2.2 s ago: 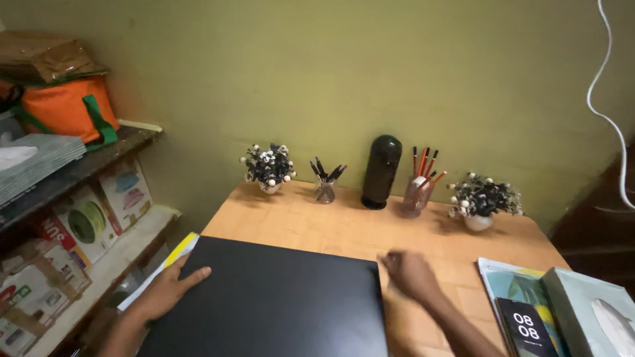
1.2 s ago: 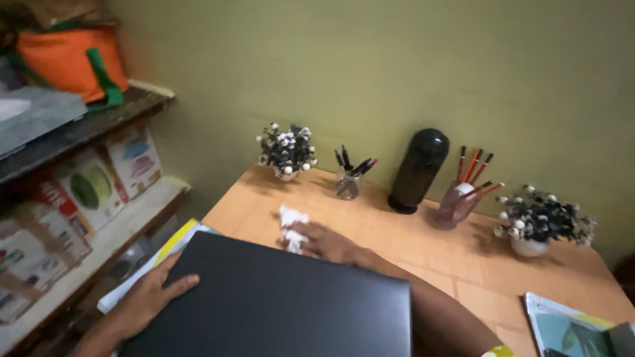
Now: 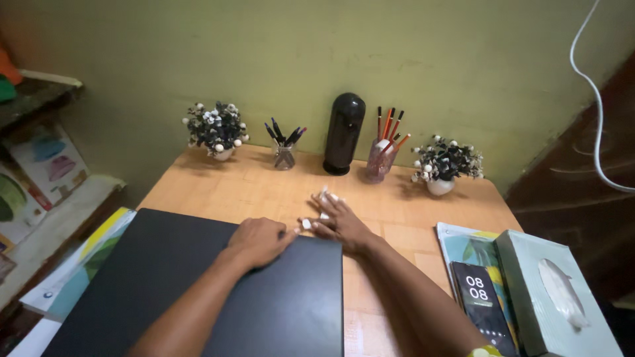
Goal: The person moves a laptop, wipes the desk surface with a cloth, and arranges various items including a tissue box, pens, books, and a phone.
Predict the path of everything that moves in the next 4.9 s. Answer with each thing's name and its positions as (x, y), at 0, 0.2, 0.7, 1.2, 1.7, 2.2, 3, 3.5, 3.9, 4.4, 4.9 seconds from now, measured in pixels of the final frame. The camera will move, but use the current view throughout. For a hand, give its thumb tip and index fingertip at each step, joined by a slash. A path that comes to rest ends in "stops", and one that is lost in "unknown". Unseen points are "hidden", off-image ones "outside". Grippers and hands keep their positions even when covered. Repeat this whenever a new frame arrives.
black laptop: (213, 296) (207, 295) (190, 293) (192, 286) (188, 287) (189, 284) (192, 286) (191, 285) (188, 287) (188, 287) (187, 292)
crumpled white tissue: (319, 210) (350, 197) (306, 210) (414, 214) (395, 234) (434, 327) (344, 253) outside (378, 265) (312, 202) (311, 252)
left hand: (297, 232)/(282, 239) (276, 215)/(270, 222) (226, 204)/(221, 213) (228, 204)/(223, 212) stops
right hand: (315, 228)/(306, 217) (340, 207)/(338, 194) (296, 229)/(298, 207) (393, 214)/(405, 203) (375, 247)/(378, 226) (401, 352)/(421, 315) (344, 280)/(331, 254) outside (371, 283)/(370, 254) (296, 226)/(292, 209) (291, 303)/(279, 265)

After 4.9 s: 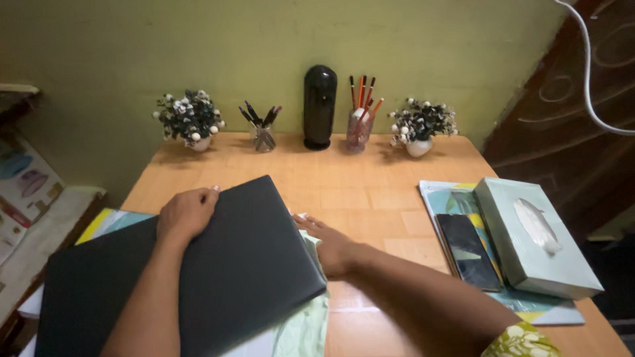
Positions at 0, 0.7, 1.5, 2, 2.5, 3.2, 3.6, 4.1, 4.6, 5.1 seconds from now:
black laptop: (187, 276) (191, 276) (188, 277) (196, 281) (192, 287) (190, 270) (298, 195) (323, 188) (320, 188) (327, 188)
crumpled white tissue: (302, 218) (366, 354) (348, 246) hidden hidden hidden hidden hidden hidden hidden
left hand: (216, 189)/(212, 198) (219, 188)/(215, 199) (218, 191)/(213, 199) (218, 189)/(213, 196) (228, 212)/(213, 193) (77, 310)/(51, 315) (213, 200)/(206, 200) (259, 190)/(241, 192) (261, 197)/(242, 194) (261, 200)/(239, 195)
right hand: (290, 267)/(273, 235) outside (351, 268)/(342, 243) (343, 346)/(333, 328) (257, 219)/(269, 224) (281, 200)/(284, 216) (377, 170)/(381, 189) (390, 166)/(401, 175) (386, 165)/(397, 166) (329, 235)/(307, 201)

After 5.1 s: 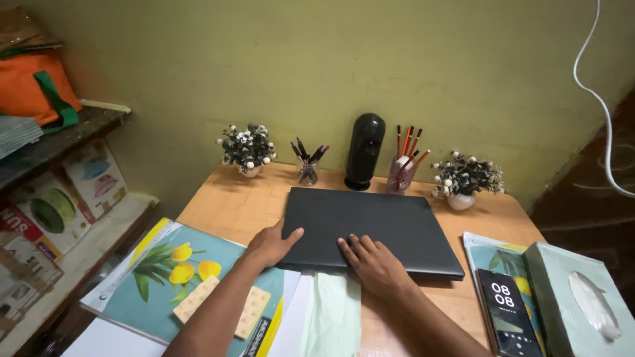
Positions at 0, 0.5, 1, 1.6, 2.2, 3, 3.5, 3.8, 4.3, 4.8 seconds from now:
black laptop: (365, 230) (368, 229) (368, 233) (356, 218) (344, 237) (385, 268) (405, 268) (384, 257) (362, 243) (377, 237)
crumpled white tissue: hidden hidden hidden hidden hidden hidden hidden (409, 323) (355, 303) (365, 294)
left hand: (302, 232)/(281, 223) (305, 266)/(282, 226) (294, 276)/(285, 237) (293, 225)/(276, 212) (260, 202)/(258, 198) (313, 251)/(315, 228) (323, 279)/(337, 239) (301, 237)/(304, 212) (296, 245)/(282, 217) (307, 268)/(305, 214)
right hand: (362, 277)/(345, 240) (343, 276)/(345, 237) (358, 286)/(358, 244) (413, 238)/(438, 241) (359, 200)/(361, 204) (442, 247)/(427, 264) (480, 282)/(463, 294) (439, 279)/(415, 283) (390, 268)/(374, 271) (399, 266)/(381, 266)

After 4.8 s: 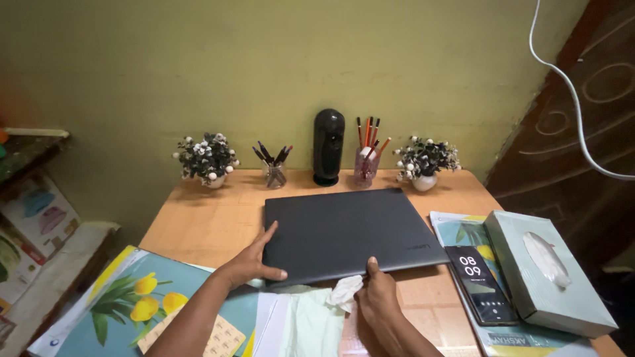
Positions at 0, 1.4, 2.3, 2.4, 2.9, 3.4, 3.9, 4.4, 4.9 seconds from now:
black laptop: (349, 234) (276, 259) stops
crumpled white tissue: (346, 292) (311, 304) (258, 314) (257, 307) (277, 311) (376, 226) (343, 292) outside hidden
teal notebook with yellow tulips: (149, 311) (149, 311) (167, 344) (174, 354) (189, 342) (312, 228) (300, 177) stops
white paper sheets: (271, 325) (271, 325) outside outside outside (326, 258) (278, 239) stops
patterned beige sticky-note pad: (161, 334) (161, 334) outside outside outside (316, 260) (357, 244) stops
patterned beige sticky-note pad: (222, 337) (222, 337) outside outside outside (349, 268) (389, 249) stops
large pale green envelope: (313, 325) (313, 325) (313, 325) (313, 325) (313, 325) (313, 325) (313, 325) outside outside
left hand: (285, 277)/(276, 223) (238, 277)/(215, 243) outside outside outside (320, 273)/(311, 254) (292, 289)/(285, 265) outside outside
right hand: (374, 258)/(358, 261) (293, 309)/(297, 299) (195, 323)/(238, 305) (198, 316)/(238, 314) (236, 316)/(250, 308) (347, 217)/(351, 197) (361, 202)/(358, 189) outside (254, 349)/(269, 337)

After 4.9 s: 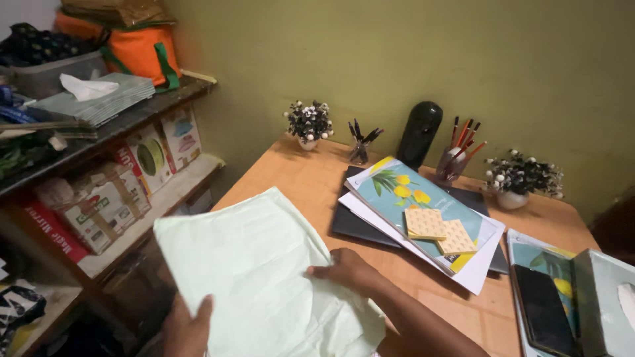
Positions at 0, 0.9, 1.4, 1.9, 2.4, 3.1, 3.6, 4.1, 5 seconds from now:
crumpled white tissue: hidden hidden (345, 228) (313, 231) (295, 257) (287, 165) (209, 212) (296, 205) (292, 224)
large pale green envelope: (266, 283) (440, 234) (447, 228) stops
left hand: (213, 301)/(193, 287) (397, 240)/(386, 217) (341, 228)/(340, 226) (294, 230)/(291, 231) (278, 260)/(275, 259) (181, 237)/(175, 235) (145, 238)/(146, 232) (201, 267)/(191, 249) (269, 279)/(257, 250)
right hand: (313, 272)/(325, 272) (490, 201)/(503, 193) (351, 226)/(359, 221) (335, 207)/(335, 212) (284, 267)/(294, 238) (273, 171)/(284, 154) (209, 229)/(200, 216) (284, 224)/(284, 206) (283, 228)/(289, 204)

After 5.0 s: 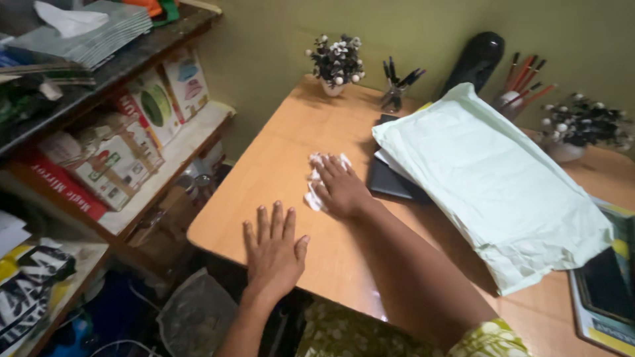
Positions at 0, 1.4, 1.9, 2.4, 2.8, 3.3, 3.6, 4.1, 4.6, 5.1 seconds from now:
crumpled white tissue: (323, 178) (349, 284) (490, 334) hidden hidden hidden hidden (359, 267) (394, 258) (511, 255)
teal notebook with yellow tulips: (425, 107) (425, 107) (425, 107) (425, 107) (425, 107) (425, 107) (425, 107) (425, 107) (425, 107) (441, 168)
white paper sheets: (387, 159) (387, 159) (387, 159) (387, 159) (387, 159) (387, 159) (387, 159) (387, 159) (387, 159) (450, 187)
large pale green envelope: (491, 183) (491, 183) (491, 183) (462, 191) (461, 188) (469, 191) (419, 176) (296, 199) (292, 188) (292, 188)
left hand: (306, 237)/(290, 208) (313, 244)/(291, 212) (442, 228)/(421, 211) (446, 210)/(433, 199) (442, 203)/(429, 192) (414, 196)/(411, 189) (369, 191)/(367, 173) (239, 176)/(234, 156) (376, 214)/(376, 182) (469, 223)/(473, 174)
right hand: (315, 184)/(319, 157) (342, 295)/(333, 259) (507, 338)/(490, 316) (548, 183)/(586, 175) (563, 162)/(562, 153) (561, 119)/(566, 120) (513, 109)/(516, 111) (348, 219)/(355, 221) (384, 219)/(392, 221) (493, 227)/(523, 186)

